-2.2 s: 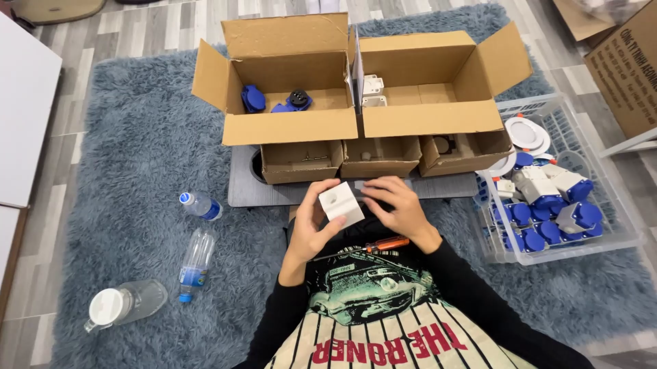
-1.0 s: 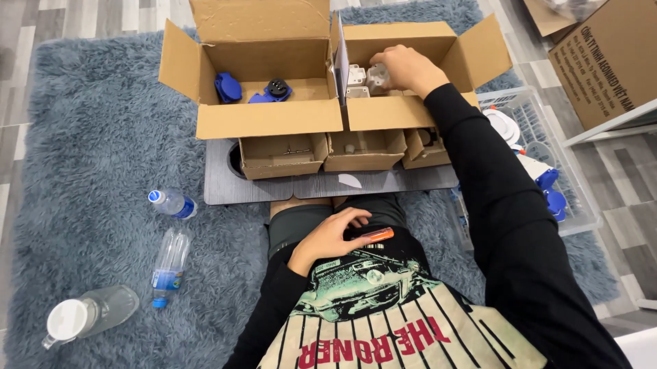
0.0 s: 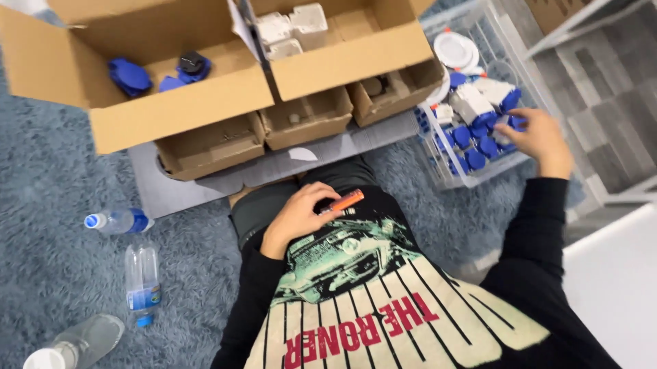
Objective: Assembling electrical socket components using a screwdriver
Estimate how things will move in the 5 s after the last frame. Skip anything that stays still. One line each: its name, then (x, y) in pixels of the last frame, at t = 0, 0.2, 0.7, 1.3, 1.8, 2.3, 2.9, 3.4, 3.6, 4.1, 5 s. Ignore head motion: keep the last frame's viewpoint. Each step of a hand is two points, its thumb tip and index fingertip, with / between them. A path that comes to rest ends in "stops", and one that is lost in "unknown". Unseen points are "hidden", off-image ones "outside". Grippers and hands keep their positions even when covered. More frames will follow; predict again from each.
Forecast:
white socket with blue lid: (473, 106) (473, 106) (481, 115) (441, 149) (297, 177) stops
left hand: (341, 213)/(341, 199) (344, 213)/(343, 200) (344, 219)/(345, 204) (338, 214)/(338, 197) (294, 187)/(284, 160) (284, 177)/(287, 161) (296, 178)/(290, 159) (301, 179)/(283, 174) (288, 178)/(283, 172) (285, 182)/(293, 170) (295, 174)/(290, 164)
right hand: (494, 127)/(507, 114) (485, 129)/(499, 114) (469, 132)/(494, 111) (429, 157)/(456, 142) (303, 197)/(294, 161) (298, 186)/(290, 161) stops

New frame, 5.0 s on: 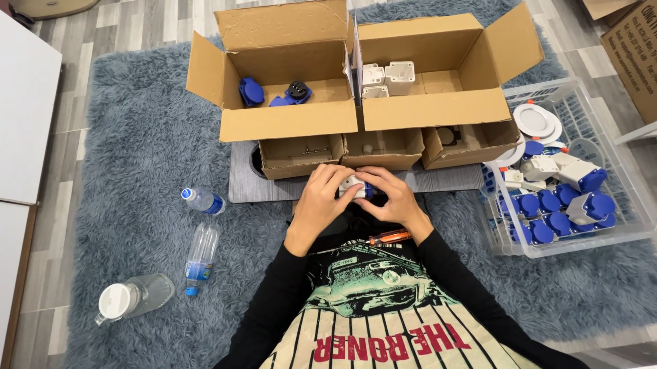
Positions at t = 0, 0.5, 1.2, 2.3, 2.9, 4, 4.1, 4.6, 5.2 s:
orange-handled screwdriver: (375, 240) (375, 240) (375, 240) (375, 240) (375, 239) (448, 201) (450, 197) (441, 191) (440, 195)
small white threaded cap: hidden (348, 182) (352, 149) (350, 144) stops
left hand: (356, 184)/(354, 174) (351, 183)/(352, 175) (357, 153)/(357, 149) (373, 195)/(370, 192) (368, 246)/(364, 237) (356, 187)/(354, 170) (369, 191)/(359, 169) stops
right hand: (356, 198)/(355, 174) (356, 197)/(355, 173) (355, 198)/(354, 174) (356, 199)/(358, 178) (356, 198)/(357, 171) (483, 198)/(481, 192) (479, 196)/(480, 194) (468, 188)/(468, 185) (471, 188)/(464, 187)

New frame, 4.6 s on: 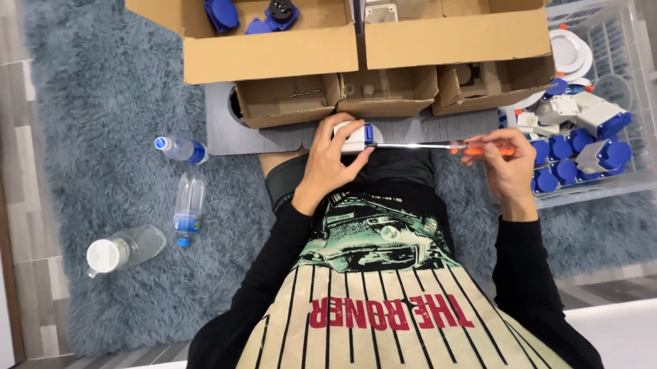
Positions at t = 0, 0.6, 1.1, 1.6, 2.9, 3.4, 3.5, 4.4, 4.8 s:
left hand: (370, 148)/(361, 122) (372, 152)/(363, 122) (368, 155)/(362, 125) (364, 156)/(360, 127) (360, 158)/(357, 126) (360, 157)/(356, 127) stops
right hand: (484, 144)/(485, 141) (486, 143)/(478, 141) (469, 159)/(473, 146) (470, 148)/(465, 144) (465, 152)/(465, 144) (466, 150)/(464, 143) (465, 154)/(468, 141) (466, 152)/(460, 144) (464, 157)/(471, 142)

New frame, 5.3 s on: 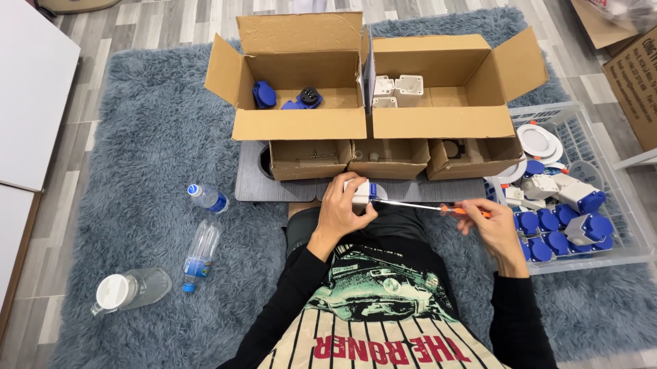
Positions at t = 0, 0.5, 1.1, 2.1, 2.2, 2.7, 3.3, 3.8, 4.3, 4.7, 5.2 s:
orange-handled screwdriver: (441, 208) (441, 208) (443, 207) (445, 208) (445, 207) (452, 207) (457, 205) (460, 206) (462, 202) (455, 206) (443, 207)
small metal screw: hidden hidden hidden hidden (378, 200) (375, 197) (329, 155) hidden hidden hidden hidden
left hand: (369, 205)/(365, 181) (368, 204)/(364, 181) (369, 204)/(364, 181) (371, 203)/(365, 180) (371, 203)/(364, 180) (373, 198)/(376, 190) (322, 158)/(324, 158) (374, 204)/(364, 184) (367, 205)/(363, 178) (364, 205)/(365, 190) (374, 206)/(362, 184)
right hand: (464, 203)/(457, 205) (459, 206)/(453, 201) (457, 217)/(462, 203) (468, 207)/(463, 202) (470, 209)/(465, 203) (477, 209)/(473, 202) (486, 208)/(481, 202) (484, 215)/(484, 203) (500, 206)/(496, 197) (494, 209)/(489, 201) (474, 207)/(472, 202)

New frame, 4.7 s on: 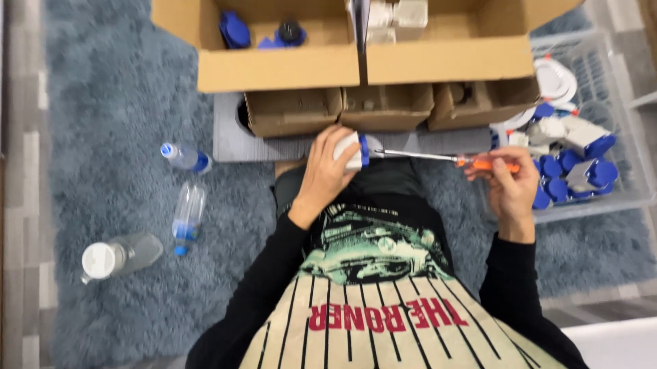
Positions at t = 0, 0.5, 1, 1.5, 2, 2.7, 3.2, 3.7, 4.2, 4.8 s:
orange-handled screwdriver: (457, 159) (444, 161) (440, 161) stops
right hand: (500, 161)/(495, 152) (478, 160)/(477, 154) (478, 155)/(471, 151) (468, 160)/(465, 151) (470, 150)/(454, 156) (468, 152)/(450, 155) (452, 169)/(456, 151) (454, 169)/(461, 152) (455, 170)/(462, 154) (459, 171)/(468, 153)

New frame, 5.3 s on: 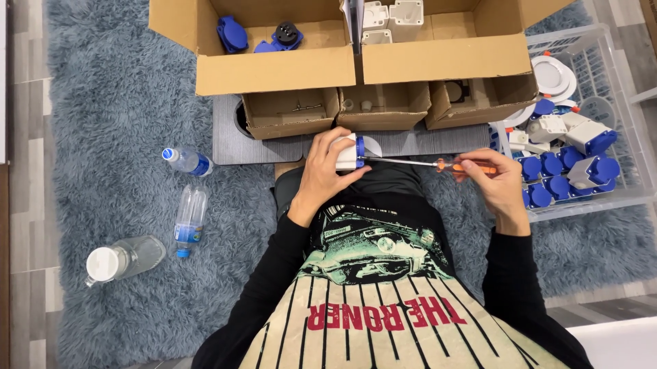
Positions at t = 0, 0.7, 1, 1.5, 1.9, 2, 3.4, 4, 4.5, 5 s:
orange-handled screwdriver: (438, 165) (439, 162) (438, 166) (439, 163) (442, 163) (443, 163) (454, 154) (451, 155) (452, 156) (442, 156)
left hand: (368, 166)/(355, 141) (369, 167)/(355, 141) (369, 167)/(356, 141) (369, 165)/(355, 141) (369, 165)/(356, 141) (370, 166)/(356, 141) (318, 120)/(306, 118) (361, 161)/(348, 131) (355, 158)/(352, 141) (361, 158)/(359, 141)
right hand: (462, 161)/(461, 155) (460, 168)/(466, 155) (473, 156)/(458, 158) (465, 158)/(455, 153) (459, 175)/(466, 165) (461, 176)/(469, 168) (477, 167)/(484, 160) (490, 151)/(492, 145) (495, 153)/(496, 147) (482, 152)/(484, 146)

